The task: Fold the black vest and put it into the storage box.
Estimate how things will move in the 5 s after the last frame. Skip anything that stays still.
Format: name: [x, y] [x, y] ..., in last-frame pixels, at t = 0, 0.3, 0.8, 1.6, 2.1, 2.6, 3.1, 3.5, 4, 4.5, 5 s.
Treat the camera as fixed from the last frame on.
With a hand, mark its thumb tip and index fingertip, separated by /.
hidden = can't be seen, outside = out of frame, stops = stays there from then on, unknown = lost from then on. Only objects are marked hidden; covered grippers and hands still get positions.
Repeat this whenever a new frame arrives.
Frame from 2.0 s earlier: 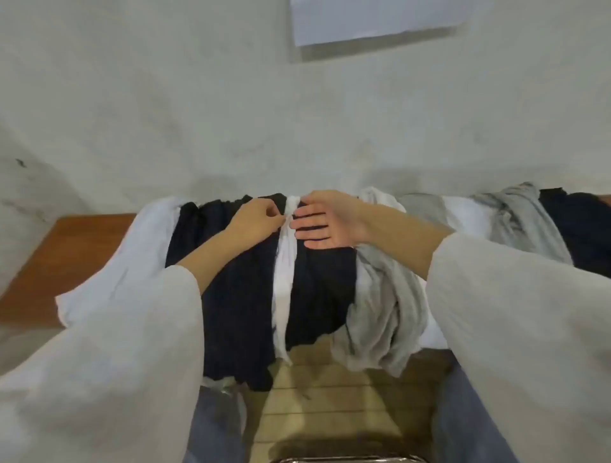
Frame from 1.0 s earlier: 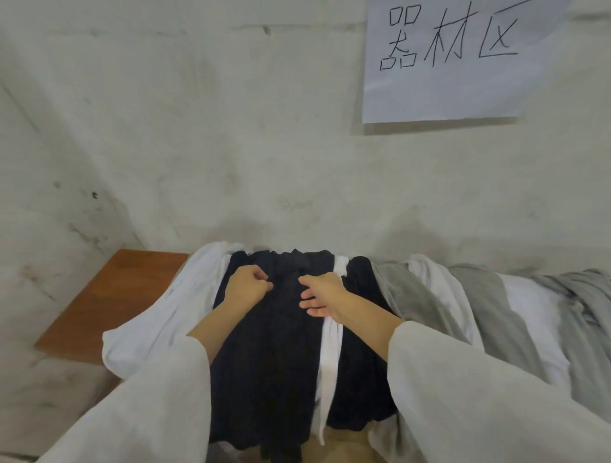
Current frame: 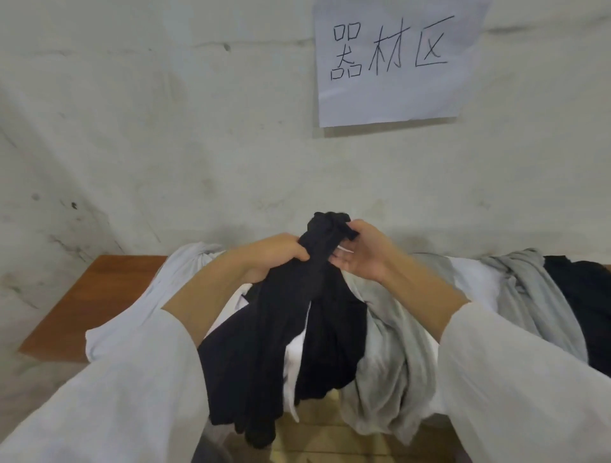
black vest: [279, 320] [345, 303] [361, 316] [346, 317] [366, 289] [370, 286] [386, 176] [372, 323] [368, 326] [368, 329] [360, 319]
left hand: [306, 259]/[320, 262] [339, 165]/[356, 174] [328, 234]/[336, 244] [260, 257]/[272, 247] [246, 223]/[244, 223] [252, 226]/[246, 237] [251, 149]/[257, 147] [234, 328]/[253, 340] [250, 322]/[247, 321] [290, 289]/[279, 283] [261, 271]/[253, 261]
right hand: [341, 225]/[337, 228] [376, 266]/[347, 287] [452, 232]/[443, 228] [467, 276]/[467, 255] [540, 211]/[547, 179] [541, 221]/[531, 232] [577, 130]/[557, 131] [536, 380]/[514, 350] [502, 337]/[503, 344] [460, 311]/[467, 307] [444, 277]/[453, 279]

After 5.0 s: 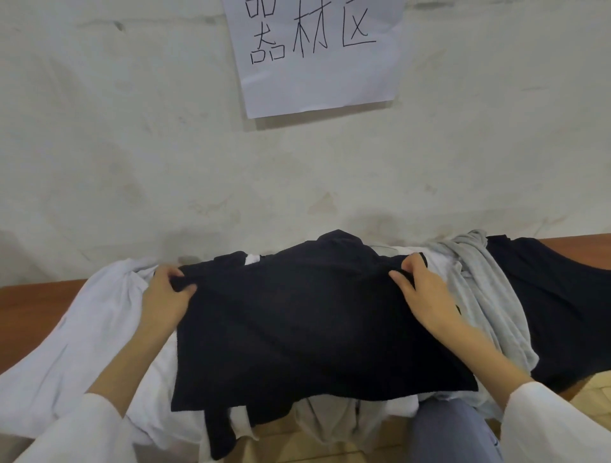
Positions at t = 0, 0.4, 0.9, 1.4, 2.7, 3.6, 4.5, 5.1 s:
black vest: [310, 327] [327, 329] [320, 313] [330, 308] [320, 325] [321, 322] stops
left hand: [196, 287]/[186, 276] [275, 248]/[270, 259] [284, 212]/[284, 206] [282, 194]/[283, 187] [224, 291]/[225, 285] [215, 284]/[206, 277] [188, 269]/[204, 268] [205, 269]/[213, 267]
right hand: [393, 272]/[402, 273] [352, 229]/[361, 245] [347, 206]/[339, 199] [356, 181]/[353, 185] [404, 287]/[422, 295] [408, 265]/[418, 259] [425, 250]/[426, 239] [427, 264]/[421, 249]

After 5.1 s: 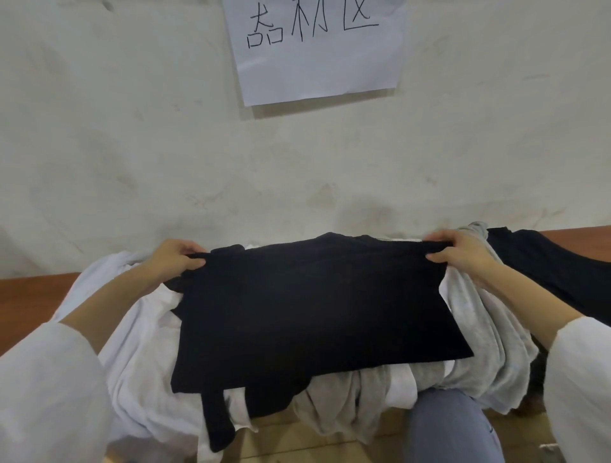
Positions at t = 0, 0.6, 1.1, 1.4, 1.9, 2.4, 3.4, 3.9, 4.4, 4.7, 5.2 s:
black vest: [320, 310] [321, 243] [317, 190] [326, 268] [327, 299] [328, 310] [318, 304] [326, 309] [322, 308] [310, 311] [260, 300]
left hand: [203, 262]/[210, 260] [126, 217]/[144, 212] [138, 140]/[147, 130] [170, 310]/[174, 310] [254, 320]/[257, 321] [262, 348]/[247, 357] [270, 248]/[273, 240] [327, 285]/[310, 259] [413, 351]/[401, 306] [429, 320]/[410, 273] [237, 336]/[228, 313]
right hand: [428, 257]/[421, 241] [527, 194]/[513, 180] [502, 145]/[488, 129] [495, 284]/[479, 281] [391, 306]/[392, 298] [400, 330]/[412, 335] [361, 233]/[355, 227] [343, 261]/[349, 242] [446, 313]/[461, 318] [423, 267]/[422, 268] [172, 307]/[192, 321]

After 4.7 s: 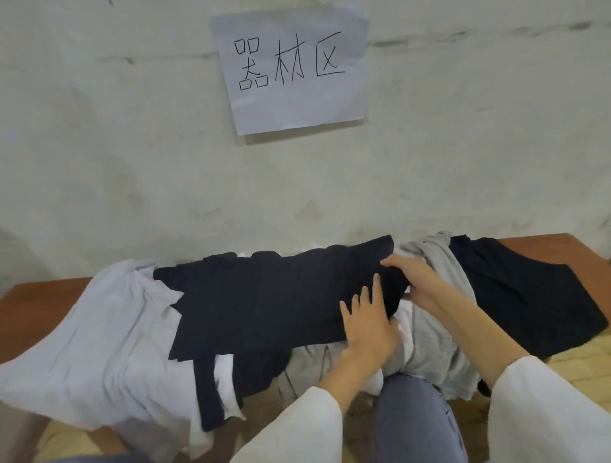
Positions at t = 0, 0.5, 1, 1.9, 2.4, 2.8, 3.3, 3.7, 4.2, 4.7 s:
black vest: [286, 301] [244, 294] [235, 309] [235, 304] [249, 292] [445, 334] outside outside outside outside
left hand: [389, 309]/[373, 270] [225, 322]/[218, 305] [196, 345]/[181, 325] [200, 321]/[194, 299] [200, 295]/[220, 260] [386, 315]/[411, 274] outside outside outside outside
right hand: [380, 263]/[380, 265] [171, 298]/[188, 311] [272, 266]/[278, 254] [278, 287]/[283, 291] [297, 281]/[302, 256] [485, 329]/[501, 296] outside outside outside outside

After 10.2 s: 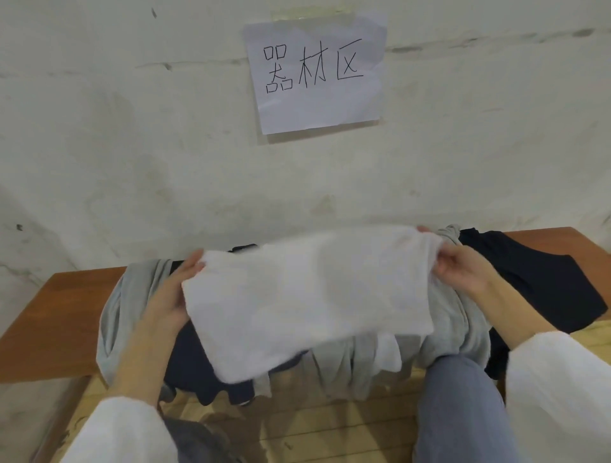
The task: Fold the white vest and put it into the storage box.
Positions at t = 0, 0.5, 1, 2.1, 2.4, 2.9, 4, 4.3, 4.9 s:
white vest: [310, 291] [309, 270] [317, 205] [332, 291] [333, 292] [331, 273] [310, 159] [323, 229] [332, 278]
left hand: [210, 268]/[213, 256] [262, 304]/[250, 270] [260, 168]/[265, 178] [213, 278]/[228, 277] [212, 302]/[222, 305] [211, 327]/[237, 303] [182, 106]/[186, 90] [179, 195]/[188, 187] [225, 274]/[233, 271]
right hand: [428, 247]/[414, 235] [373, 298]/[375, 258] [393, 165]/[395, 157] [449, 322]/[422, 311] [435, 319]/[419, 306] [424, 271]/[423, 279] [431, 107]/[429, 109] [457, 198]/[458, 217] [438, 268]/[434, 258]

